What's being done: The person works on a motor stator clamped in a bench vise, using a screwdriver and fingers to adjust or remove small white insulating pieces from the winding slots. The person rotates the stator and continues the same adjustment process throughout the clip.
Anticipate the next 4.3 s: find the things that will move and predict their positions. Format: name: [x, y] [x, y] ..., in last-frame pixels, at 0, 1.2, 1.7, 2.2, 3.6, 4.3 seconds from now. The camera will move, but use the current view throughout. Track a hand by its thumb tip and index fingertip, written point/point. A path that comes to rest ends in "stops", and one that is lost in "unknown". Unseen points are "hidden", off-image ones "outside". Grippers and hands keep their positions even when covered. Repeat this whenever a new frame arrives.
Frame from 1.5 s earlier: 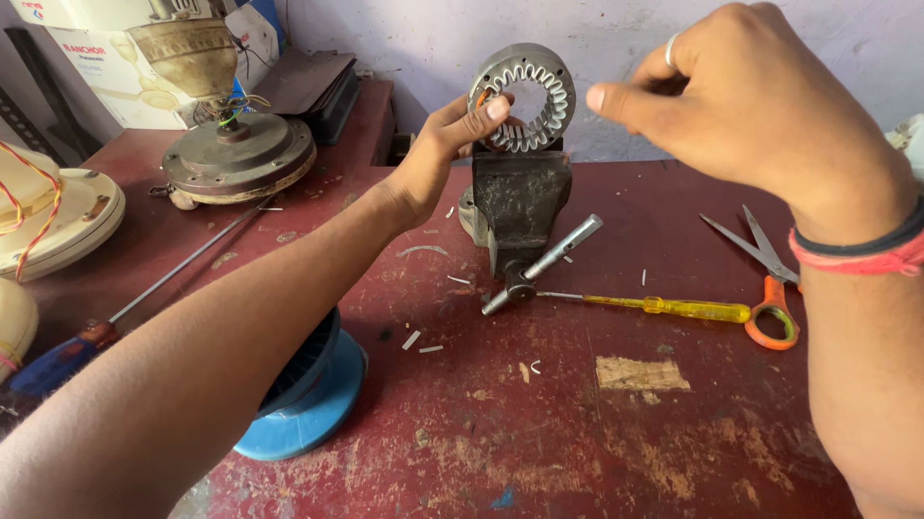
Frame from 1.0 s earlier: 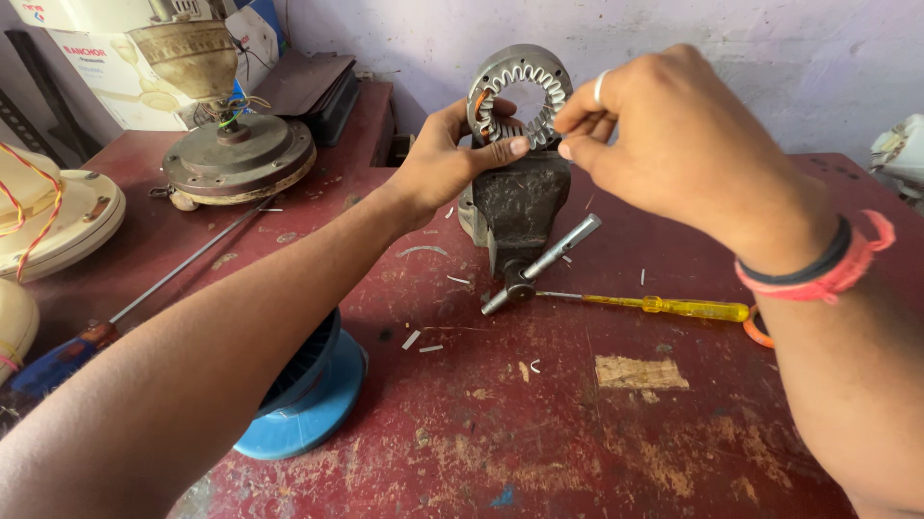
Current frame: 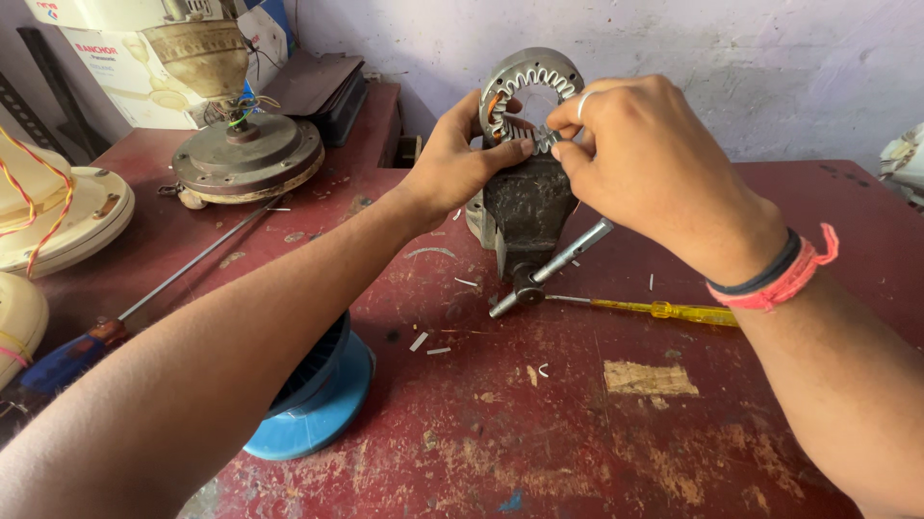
thin copper wire: hidden [585, 212] [571, 217] [554, 216] hidden hidden
left hand: [530, 146]/[524, 108] [527, 154]/[532, 122] [524, 155]/[531, 127] [525, 154]/[535, 127] [529, 154]/[536, 130] [535, 146]/[533, 136]
right hand: [563, 143]/[556, 123] [581, 157]/[582, 137] [585, 199]/[587, 187] [568, 220]/[579, 207] [591, 309]/[614, 299] [611, 297]/[592, 278]

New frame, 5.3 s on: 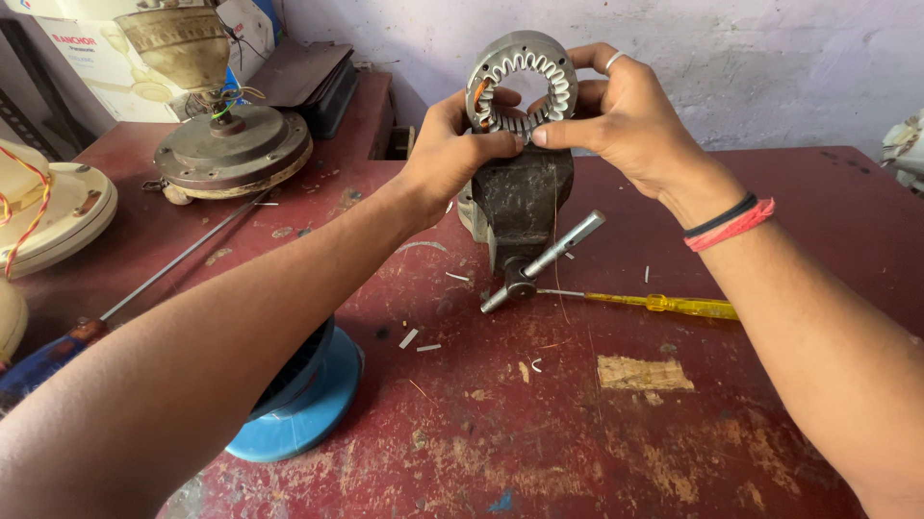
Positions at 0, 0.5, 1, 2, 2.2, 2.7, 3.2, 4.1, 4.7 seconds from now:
yellow tester screwdriver: [658, 303] [658, 303] [658, 303] [668, 312] [688, 222] outside [595, 20] [585, 101] outside
left hand: [516, 145]/[515, 103] [524, 144]/[517, 105] [514, 140]/[515, 99] [495, 122]/[509, 93] [500, 124]/[511, 94] [497, 121]/[512, 97] [500, 128]/[513, 102] stops
right hand: [542, 135]/[552, 68] [545, 142]/[549, 84] [545, 142]/[553, 84] [608, 278]/[616, 270] [685, 173]/[690, 162] outside outside [654, 101]/[639, 90] outside

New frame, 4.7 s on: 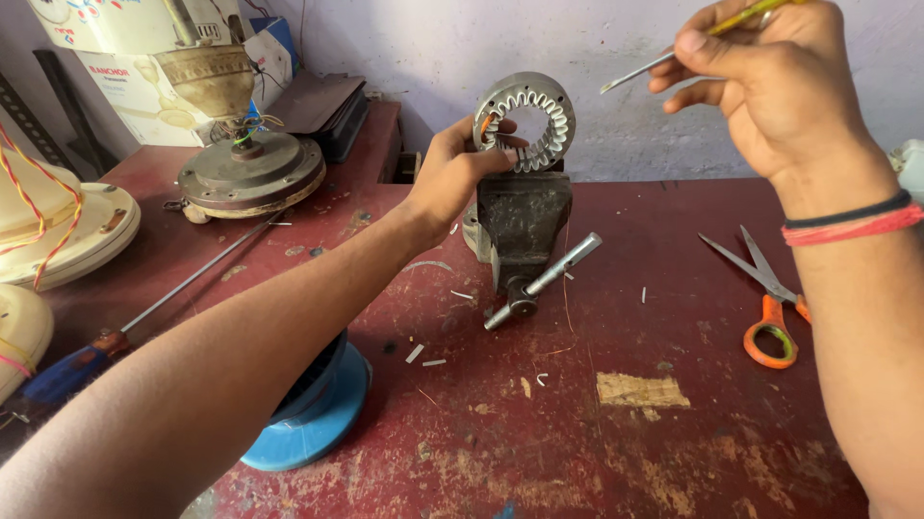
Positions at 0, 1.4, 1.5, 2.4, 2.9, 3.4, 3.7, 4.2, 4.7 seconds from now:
yellow tester screwdriver: [729, 23] [619, 82] [622, 82] [693, 50] [612, 216] [598, 248] stops
left hand: [507, 159]/[515, 130] [524, 170]/[516, 138] [523, 171]/[516, 137] [521, 172]/[514, 136] [522, 173]/[517, 138] [522, 173]/[517, 139] [518, 170]/[514, 136] stops
right hand: [692, 38]/[689, 41] [556, 138]/[566, 127] [560, 135]/[570, 124] [600, 92]/[608, 95] [626, 234]/[643, 240] [589, 144]/[579, 91] [541, 165]/[550, 108] [541, 168]/[549, 116] [574, 183]/[572, 131]

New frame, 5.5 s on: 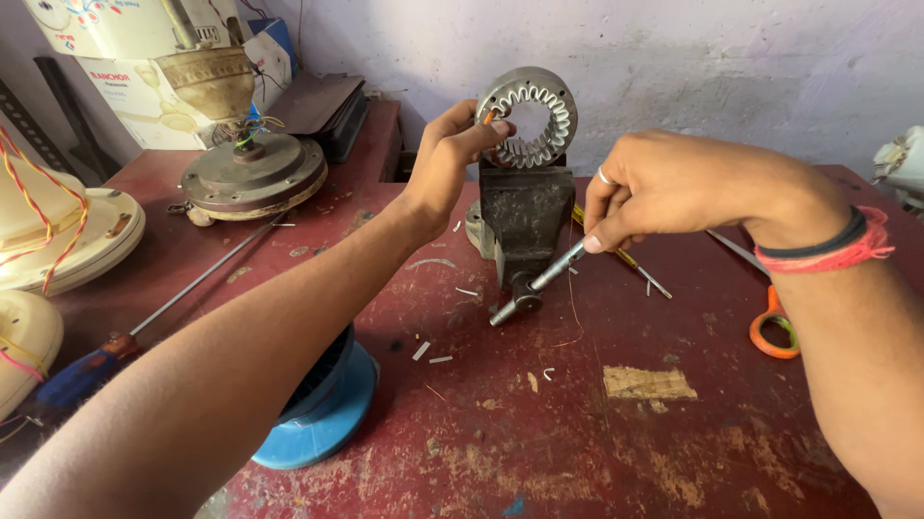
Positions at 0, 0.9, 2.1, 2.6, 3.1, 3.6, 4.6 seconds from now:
grey ring-shaped motor stator: [527, 118] [527, 117] [527, 118] [536, 119] [547, 117] [549, 115] [545, 110]
left hand: [499, 127]/[509, 122] [508, 149]/[512, 120] [497, 107]/[507, 98] [522, 136]/[515, 114] [558, 154]/[521, 93] [579, 103]/[565, 74] [579, 85]/[543, 101]
right hand: [588, 251]/[594, 242] [611, 201]/[610, 198] [618, 202]/[605, 210] [669, 155]/[648, 172] [638, 106]/[646, 143] [634, 104]/[641, 142] [609, 71]/[609, 128]

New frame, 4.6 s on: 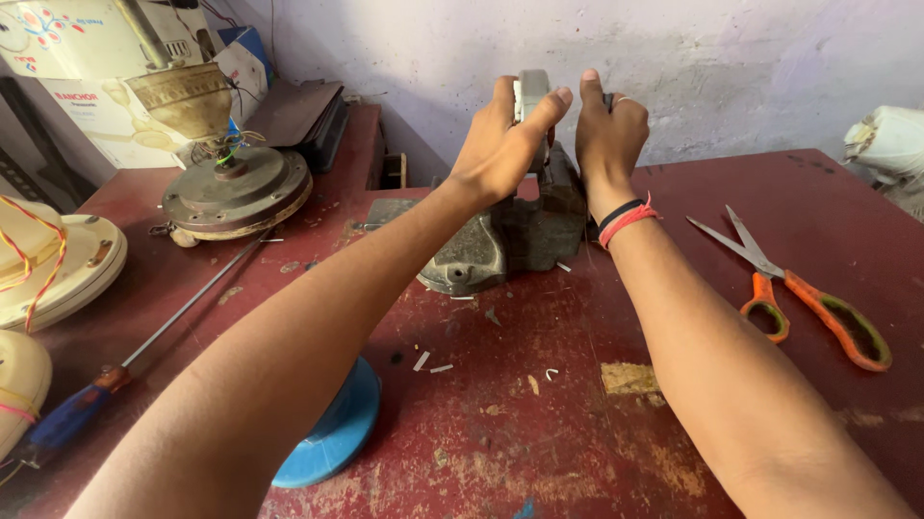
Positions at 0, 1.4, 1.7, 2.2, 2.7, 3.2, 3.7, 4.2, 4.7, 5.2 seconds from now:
dark metal bench vise: [505, 228] [535, 219] [536, 218] [529, 219] [530, 218] [530, 220] [532, 218] [521, 222] stops
left hand: [564, 94]/[528, 107] [545, 90]/[571, 94] [543, 88]/[572, 92] [541, 75]/[573, 79] [540, 81]/[569, 83] [544, 91]/[572, 87] [543, 90]/[570, 87] [539, 88]/[568, 88] stops
right hand: [590, 74]/[593, 130] [467, 325]/[479, 312] [467, 326]/[475, 301] [468, 391]/[474, 378] [465, 390]/[477, 380] [465, 390]/[473, 376] [462, 328]/[470, 310] [555, 188]/[578, 182] [604, 156]/[641, 142] [655, 139]/[614, 164]

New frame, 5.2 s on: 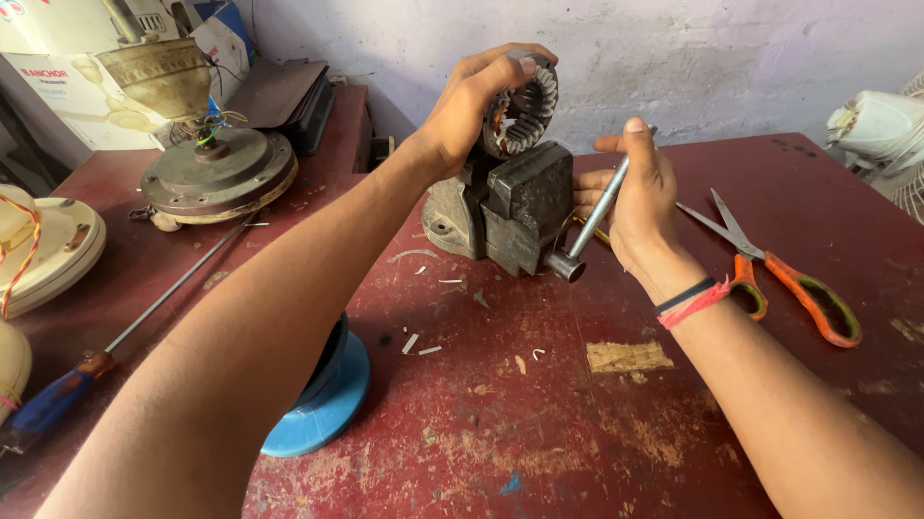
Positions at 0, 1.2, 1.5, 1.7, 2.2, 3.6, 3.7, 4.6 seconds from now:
grey ring-shaped motor stator: [517, 107] [518, 105] [521, 106] [522, 104] [519, 103] [500, 95] stops
dark metal bench vise: [510, 203] [512, 202] [514, 202] [513, 201] [516, 198] [493, 194] stops
left hand: [522, 68]/[553, 66] [525, 66]/[554, 66] [524, 66]/[556, 66] [522, 67]/[553, 67] [519, 65]/[555, 64] [445, 136]/[499, 86] [445, 135]/[499, 84] [497, 156]/[506, 101]
right hand: [641, 123]/[601, 148] [599, 232]/[623, 200] [594, 233]/[622, 206] [595, 234]/[619, 208] [589, 245]/[606, 222] [525, 207]/[543, 224] [531, 248]/[552, 263] [513, 242]/[542, 252]

